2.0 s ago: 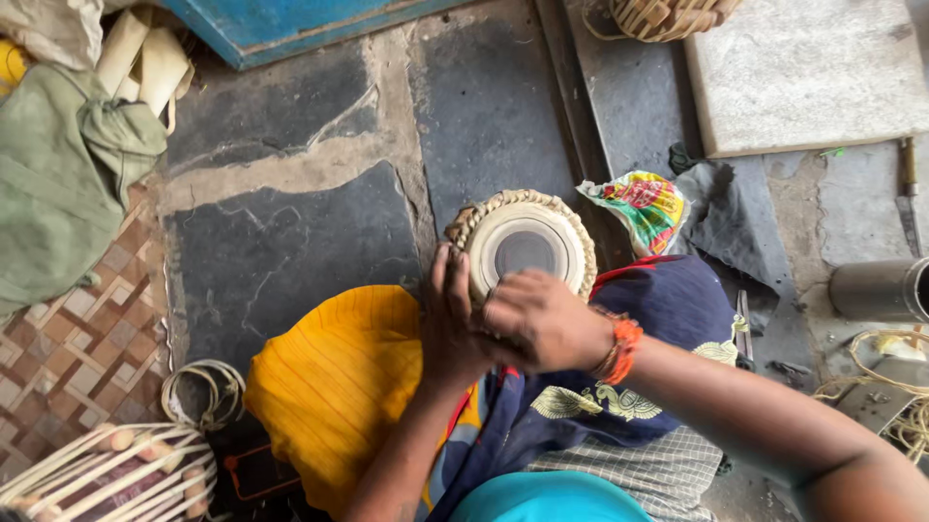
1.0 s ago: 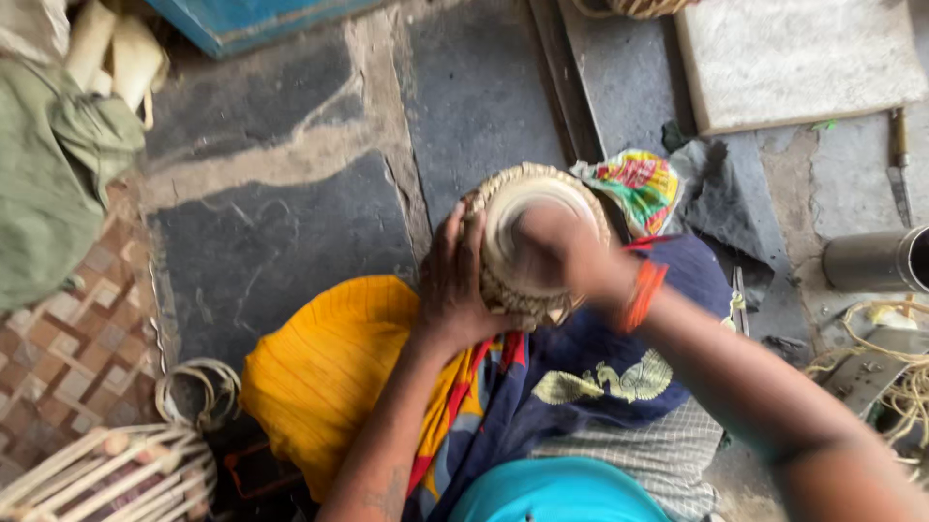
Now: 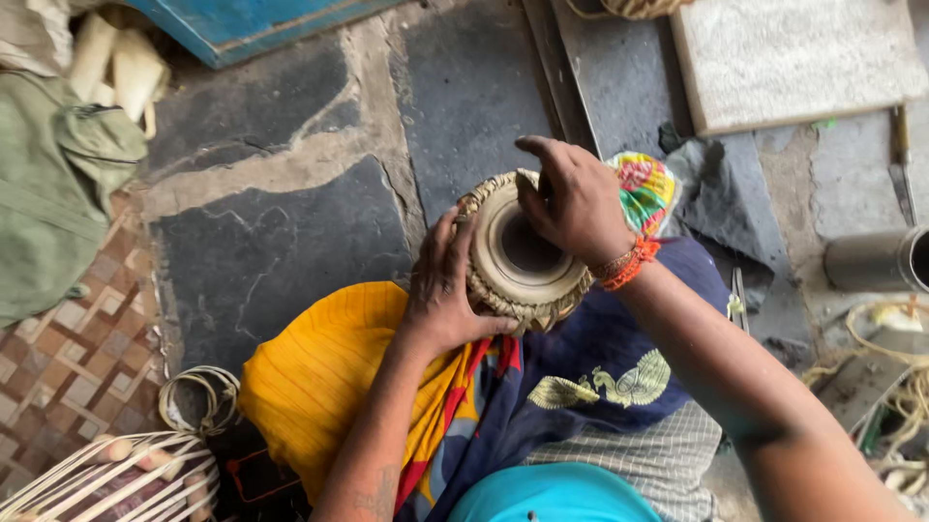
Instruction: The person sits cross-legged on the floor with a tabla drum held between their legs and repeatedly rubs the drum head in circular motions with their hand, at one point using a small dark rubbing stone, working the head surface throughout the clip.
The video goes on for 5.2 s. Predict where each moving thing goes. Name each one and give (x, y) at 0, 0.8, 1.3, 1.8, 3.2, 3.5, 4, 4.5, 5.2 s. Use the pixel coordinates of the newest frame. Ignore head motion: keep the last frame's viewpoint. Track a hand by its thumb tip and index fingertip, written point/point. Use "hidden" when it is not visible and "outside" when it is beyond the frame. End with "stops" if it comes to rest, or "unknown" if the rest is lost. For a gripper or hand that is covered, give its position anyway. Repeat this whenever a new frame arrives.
small tabla drum with braided rim: (521, 252) (518, 254) (506, 272) (525, 250) (523, 260) (521, 262) (533, 245) (526, 262) (521, 260)
left hand: (515, 321)/(464, 214) (521, 350)/(455, 245) (521, 345)/(441, 241) (540, 332)/(462, 242) (532, 327)/(457, 224) (536, 331)/(455, 223) (546, 331)/(505, 228) (537, 324)/(461, 212) (546, 327)/(455, 216)
right hand: (523, 234)/(521, 200) (472, 293)/(456, 259) (492, 244)/(499, 217) (494, 327)/(496, 287) (495, 272)/(505, 232) (498, 248)/(507, 212) (473, 289)/(456, 273) (492, 218)/(494, 194) (515, 231)/(527, 218)

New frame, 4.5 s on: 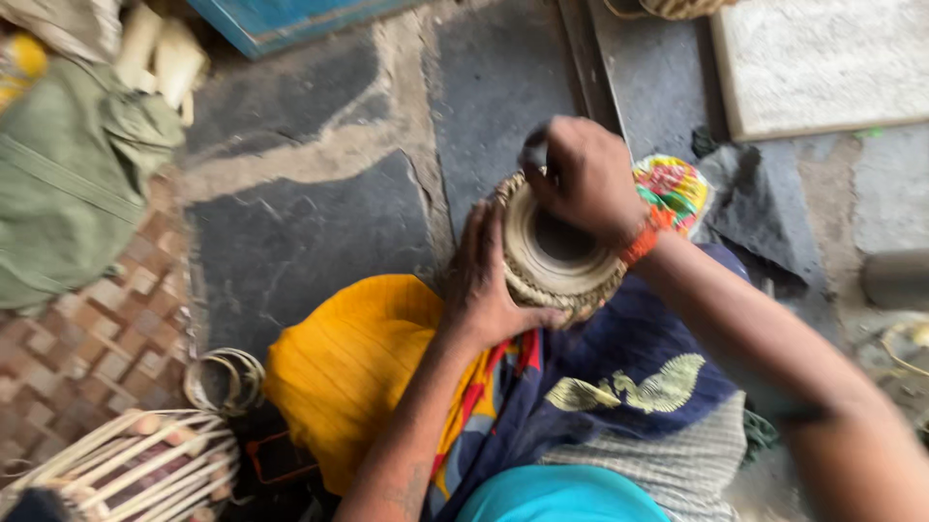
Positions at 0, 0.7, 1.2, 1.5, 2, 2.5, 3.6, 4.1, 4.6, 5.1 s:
left hand: (565, 311)/(496, 197) (574, 314)/(491, 200) (575, 313)/(497, 202) (575, 313)/(504, 200) (573, 303)/(535, 210) (574, 305)/(503, 199) (567, 317)/(495, 208) stops
right hand: (526, 205)/(529, 182) (547, 219)/(560, 207) (550, 223)/(557, 196) (525, 200)/(528, 174) (497, 242)/(500, 211) (521, 168)/(533, 139) (562, 251)/(540, 221) (554, 220)/(563, 200) (532, 278)/(521, 241) (555, 227)/(553, 182)

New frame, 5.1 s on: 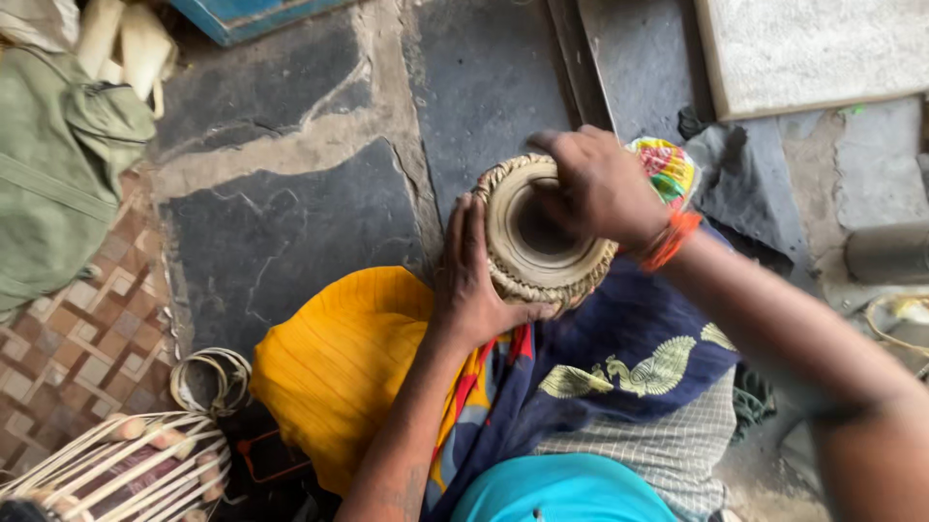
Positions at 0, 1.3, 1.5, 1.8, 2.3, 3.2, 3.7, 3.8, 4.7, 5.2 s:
small tabla drum with braided rim: (543, 235) (549, 233) (552, 227) (556, 220) (551, 229) (552, 230) (562, 212) (556, 227) (557, 222) (566, 204)
left hand: (556, 307)/(476, 198) (552, 304)/(478, 197) (556, 302)/(484, 195) (554, 293)/(492, 197) (558, 302)/(484, 198) (562, 293)/(501, 192) (563, 275)/(506, 186) (571, 291)/(492, 187) (569, 293)/(491, 180) (568, 282)/(495, 178)
right hand: (537, 214)/(533, 168) (521, 228)/(516, 145) (518, 253)/(493, 207) (523, 278)/(504, 218) (520, 246)/(496, 179) (488, 208)/(487, 137) (501, 255)/(482, 199) (516, 182)/(519, 118) (557, 215)/(584, 186) (528, 278)/(508, 209)

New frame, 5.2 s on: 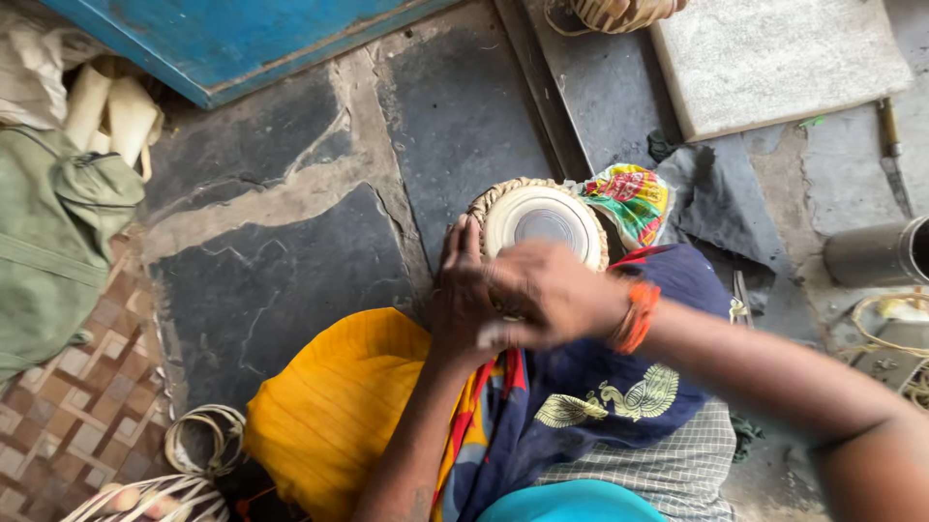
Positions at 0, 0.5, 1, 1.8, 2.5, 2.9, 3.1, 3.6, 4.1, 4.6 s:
small tabla drum with braided rim: (537, 244) (536, 261) (541, 247) (536, 265) (542, 254) (545, 243) (540, 258) (534, 261) (542, 245) (538, 260)
left hand: (547, 318)/(466, 224) (551, 325)/(471, 218) (545, 316)/(474, 227) (549, 330)/(474, 229) (549, 322)/(491, 229) (555, 317)/(495, 221) (555, 321)/(474, 214) (557, 328)/(473, 223) stops
right hand: (505, 319)/(480, 254) (506, 242)/(493, 176) (510, 302)/(474, 263) (489, 250)/(473, 184) (479, 269)/(457, 204) (492, 258)/(484, 228) (495, 243)/(491, 207) (528, 272)/(520, 213) (507, 311)/(497, 260) (518, 231)/(511, 174)

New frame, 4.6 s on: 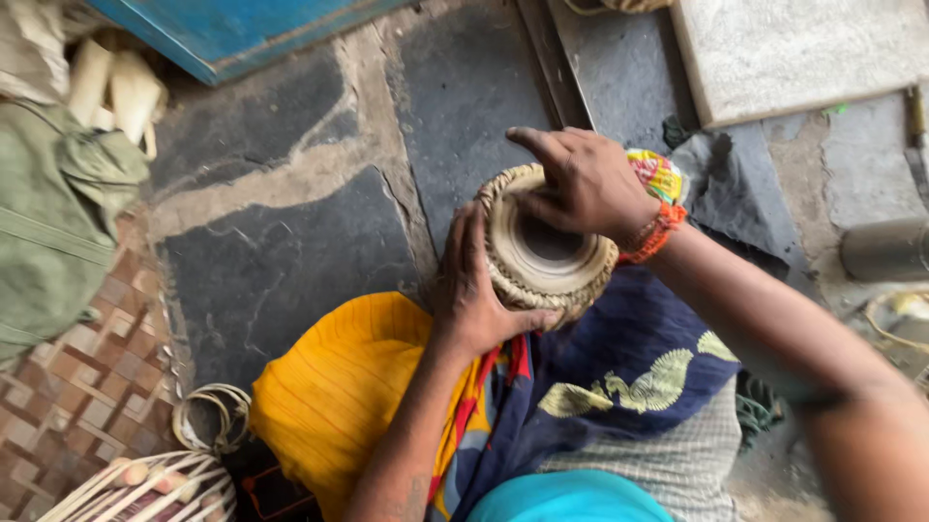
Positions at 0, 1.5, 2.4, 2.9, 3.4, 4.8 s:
small tabla drum with braided rim: (544, 246) (531, 228) (521, 231) (520, 254) (524, 265) (499, 279)
small dark rubbing stone: hidden hidden (535, 304) hidden hidden (501, 398)
left hand: (553, 313)/(475, 208) (562, 279)/(474, 174) (559, 296)/(493, 215) (546, 340)/(459, 239) (542, 332)/(462, 233) (532, 404)/(504, 384)
right hand: (525, 216)/(519, 157) (516, 161)/(507, 112) (523, 297)/(494, 250) (548, 292)/(514, 261) (480, 221)/(490, 193) (569, 359)/(577, 256)

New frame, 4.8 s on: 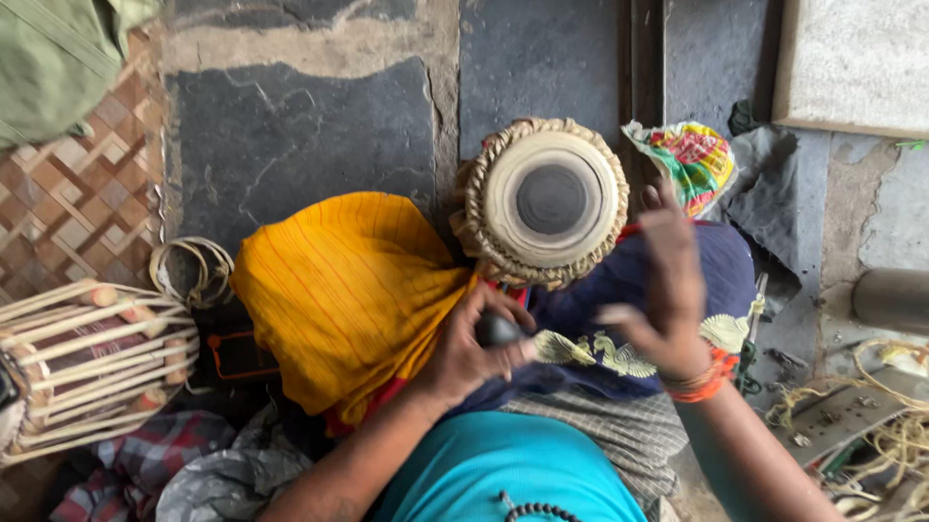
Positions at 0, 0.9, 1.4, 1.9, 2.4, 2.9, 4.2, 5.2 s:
small tabla drum with braided rim: (543, 203) (510, 156) (488, 171) (476, 164) (485, 168) (544, 177) (541, 194) (544, 189)
left hand: (528, 343)/(504, 318) (591, 129)/(601, 112) (524, 48)/(528, 43) (529, 48)/(529, 41) (555, 65)/(563, 62) (588, 190)/(597, 178) (575, 155)/(582, 137) (583, 145)/(586, 131)
right hand: (589, 304)/(634, 201) (514, 248)/(573, 147) (486, 228)/(563, 109) (475, 233)/(548, 109) (486, 233)/(563, 118) (596, 248)/(616, 132) (537, 281)/(614, 168) (546, 274)/(622, 161)

